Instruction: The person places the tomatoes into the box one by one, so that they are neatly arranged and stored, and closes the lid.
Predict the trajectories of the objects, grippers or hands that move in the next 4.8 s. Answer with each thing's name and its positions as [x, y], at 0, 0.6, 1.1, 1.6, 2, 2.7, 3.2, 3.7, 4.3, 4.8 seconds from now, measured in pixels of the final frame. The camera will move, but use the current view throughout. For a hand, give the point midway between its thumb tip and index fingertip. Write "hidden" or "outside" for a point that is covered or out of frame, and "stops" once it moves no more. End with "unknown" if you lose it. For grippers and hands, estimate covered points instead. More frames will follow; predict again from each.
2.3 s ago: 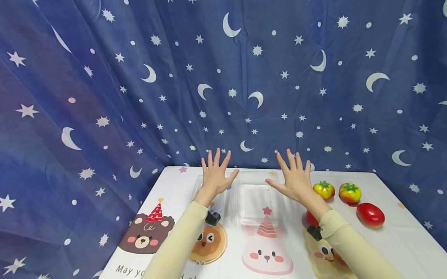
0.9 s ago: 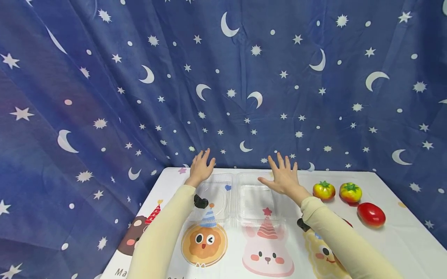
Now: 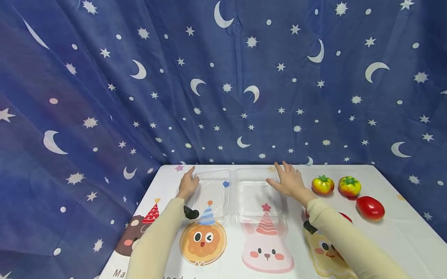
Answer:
yellow-red tomato: [323, 185] [320, 185] [317, 184] [319, 185] [316, 185] [306, 174] [284, 163] [260, 168] [248, 177] [245, 181]
right hand: [271, 170] [298, 166] [321, 173] [324, 177] [322, 181] [310, 169] [286, 158] [261, 163] [248, 173] [245, 177]

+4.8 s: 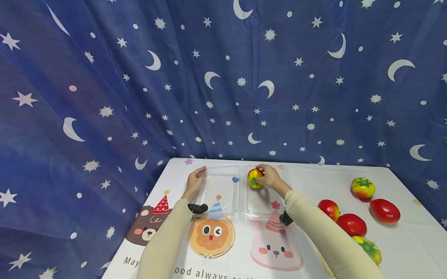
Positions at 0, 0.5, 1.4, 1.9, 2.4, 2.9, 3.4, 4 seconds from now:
right hand: [256, 174] [258, 172] [294, 160] [339, 166] [358, 173] [365, 177] [368, 182] [359, 183]

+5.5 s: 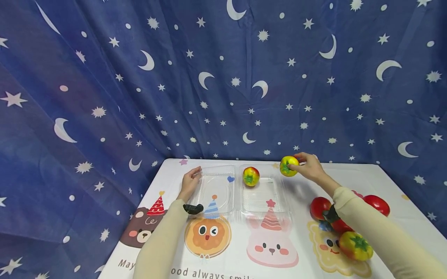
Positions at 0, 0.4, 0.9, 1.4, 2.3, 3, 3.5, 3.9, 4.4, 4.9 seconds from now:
yellow-red tomato: [289, 166] [276, 168] [270, 175] stops
yellow-red tomato: [320, 208] [320, 208] [320, 208] [320, 208] [320, 208] [320, 208] [321, 208] [319, 204] [315, 197] [297, 180]
right hand: [291, 161] [277, 164] [271, 171] [270, 173] [274, 169] [303, 187] [313, 204] [315, 206] [311, 197] [294, 178]

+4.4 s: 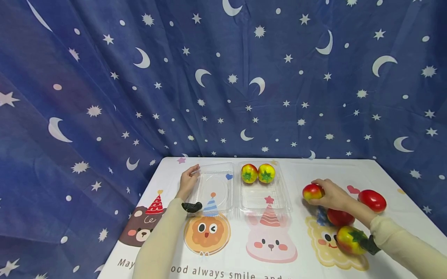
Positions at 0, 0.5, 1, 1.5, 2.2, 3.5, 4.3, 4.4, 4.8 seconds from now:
yellow-red tomato: [313, 193] [295, 177] [263, 176] [251, 186] stops
yellow-red tomato: [340, 217] [340, 217] [340, 217] [340, 217] [340, 217] [337, 215] [346, 208] [346, 208] [345, 205]
right hand: [309, 194] [292, 174] [263, 171] [250, 181] [250, 182] [320, 205] [341, 209] [340, 208] [341, 203]

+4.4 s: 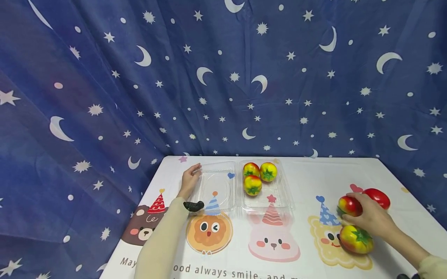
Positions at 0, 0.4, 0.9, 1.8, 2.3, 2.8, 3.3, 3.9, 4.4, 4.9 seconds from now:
yellow-red tomato: [350, 207] [348, 204] [328, 195] [284, 182] [274, 183] stops
right hand: [343, 207] [344, 203] [325, 191] [284, 177] [274, 179] [272, 181] [273, 179] [318, 177] [370, 192] unknown

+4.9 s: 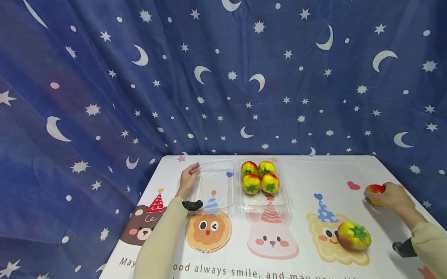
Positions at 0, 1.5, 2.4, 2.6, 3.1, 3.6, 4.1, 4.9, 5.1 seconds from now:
yellow-red tomato: hidden [315, 177] [265, 183] [261, 186] [254, 193] stops

